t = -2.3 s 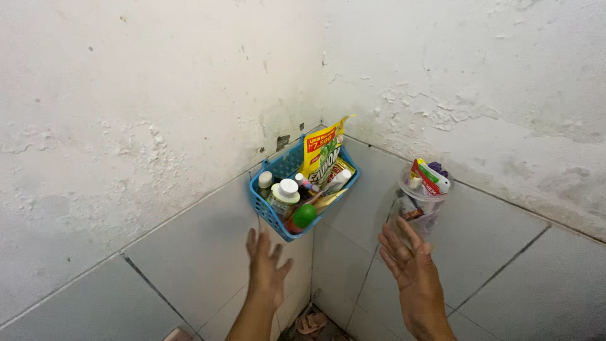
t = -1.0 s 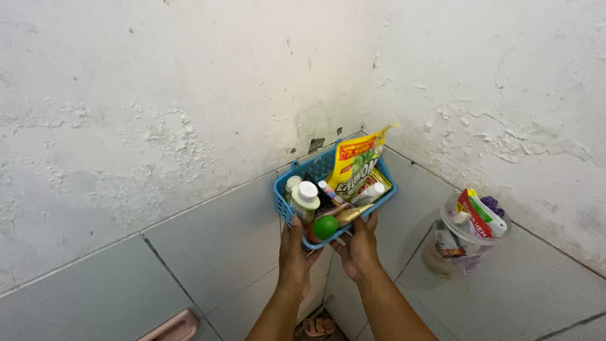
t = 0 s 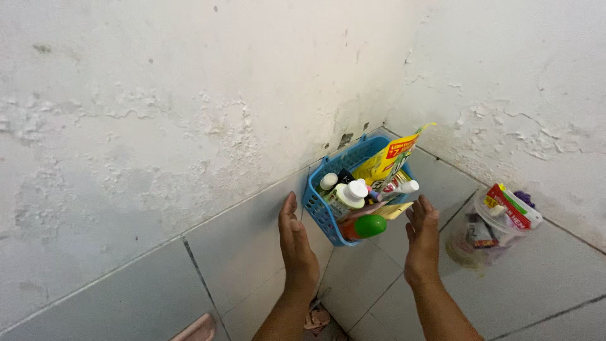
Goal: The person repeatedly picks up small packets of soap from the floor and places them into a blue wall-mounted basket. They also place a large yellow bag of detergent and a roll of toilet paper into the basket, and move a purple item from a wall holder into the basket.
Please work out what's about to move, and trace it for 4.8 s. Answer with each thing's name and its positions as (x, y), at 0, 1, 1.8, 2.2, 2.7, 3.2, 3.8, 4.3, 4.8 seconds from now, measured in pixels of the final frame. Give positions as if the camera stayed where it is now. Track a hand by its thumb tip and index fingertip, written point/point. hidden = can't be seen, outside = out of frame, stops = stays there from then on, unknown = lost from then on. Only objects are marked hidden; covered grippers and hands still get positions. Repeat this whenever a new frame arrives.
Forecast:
left hand: (292, 219)/(290, 195) outside unknown
right hand: (438, 212)/(422, 198) outside unknown

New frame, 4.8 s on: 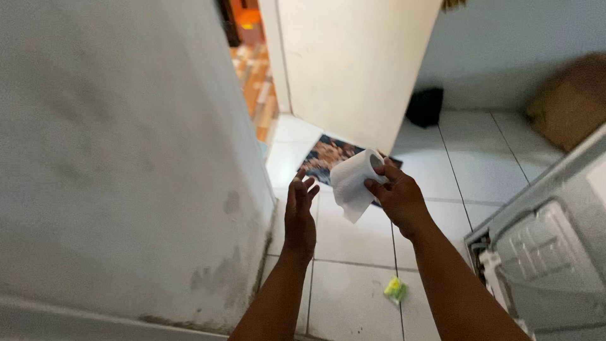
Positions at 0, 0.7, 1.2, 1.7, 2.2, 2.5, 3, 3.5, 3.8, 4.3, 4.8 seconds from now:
white toilet paper roll: (357, 177) (193, 192) hidden hidden hidden hidden hidden hidden hidden hidden hidden
left hand: (293, 183)/(306, 170) outside/(78, 218) unknown
right hand: (367, 182)/(368, 173) (212, 196)/(226, 146) unknown

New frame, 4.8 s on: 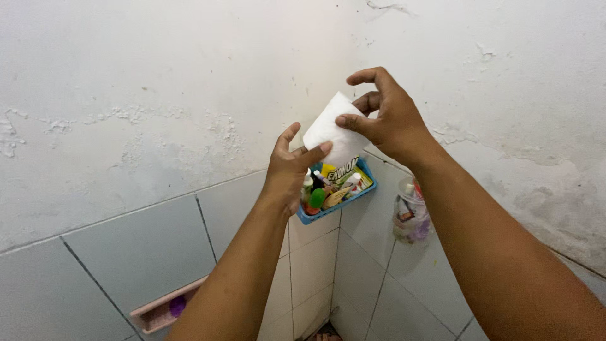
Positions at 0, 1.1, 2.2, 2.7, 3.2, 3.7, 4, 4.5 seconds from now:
white toilet paper roll: (336, 131) (306, 110) (312, 152) (309, 145) stops
left hand: (325, 144)/(296, 129) (263, 116)/(280, 120) (260, 134)/(284, 135) (237, 147)/(258, 143) (167, 242)/(177, 223) (89, 312)/(98, 293) (71, 321)/(92, 301) (66, 327)/(92, 316)
right hand: (338, 121)/(351, 81) (312, 124)/(308, 98) (307, 159)/(320, 141) (307, 98)/(309, 99) (293, 168)/(264, 171) (209, 249)/(201, 251) (177, 308)/(173, 293) (174, 305)/(160, 302)

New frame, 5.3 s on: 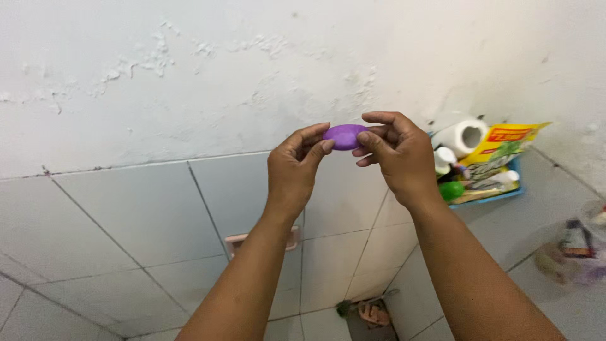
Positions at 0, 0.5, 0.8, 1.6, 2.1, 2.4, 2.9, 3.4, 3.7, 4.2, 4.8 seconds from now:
purple soap bar: (346, 136) (389, 158) (434, 176) outside outside outside outside outside hidden hidden hidden
left hand: (332, 144)/(328, 128) (378, 165)/(365, 145) (433, 181)/(422, 153) outside outside outside outside outside unknown
right hand: (363, 135)/(365, 118) (404, 167)/(408, 153) (423, 186)/(419, 174) outside outside outside outside unknown

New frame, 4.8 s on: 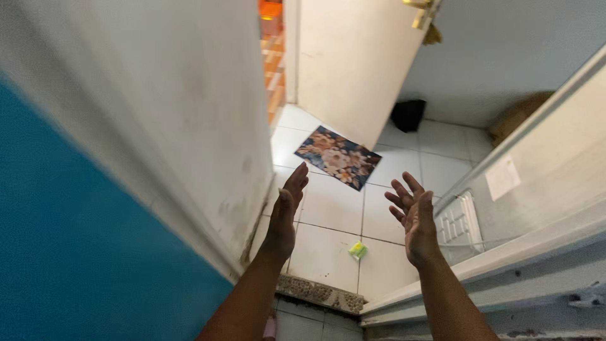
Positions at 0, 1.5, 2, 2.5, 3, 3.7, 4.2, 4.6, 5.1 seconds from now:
green Harmony soap packet: (358, 251) (380, 220) (365, 222) (398, 182) (469, 170) outside outside outside outside
left hand: (281, 195)/(304, 168) (355, 185)/(360, 181) (356, 194)/(353, 190) (397, 166)/(394, 169) (453, 150)/(449, 154) outside outside outside unknown
right hand: (429, 195)/(405, 176) (381, 210)/(392, 211) (363, 218)/(366, 218) (398, 183)/(410, 176) (481, 190)/(478, 191) outside outside outside unknown

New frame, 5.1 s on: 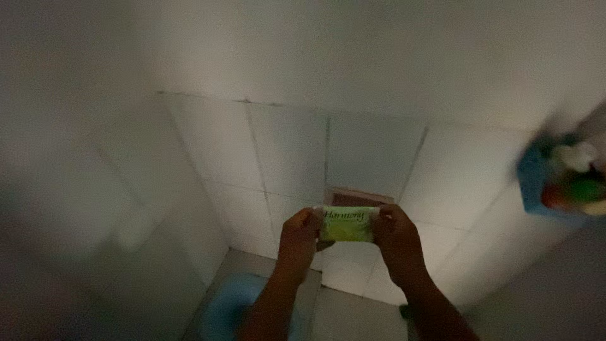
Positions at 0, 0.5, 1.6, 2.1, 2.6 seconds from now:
green Harmony soap packet: (347, 224) (358, 198) (340, 214) (355, 187) (355, 187)
left hand: (317, 209)/(324, 223) (339, 195)/(343, 199) (330, 227)/(322, 215) (316, 215)/(316, 211) (337, 214)/(341, 207)
right hand: (373, 216)/(372, 214) (382, 199)/(380, 199) (353, 236)/(356, 232) (376, 219)/(380, 214) (476, 235)/(464, 226)

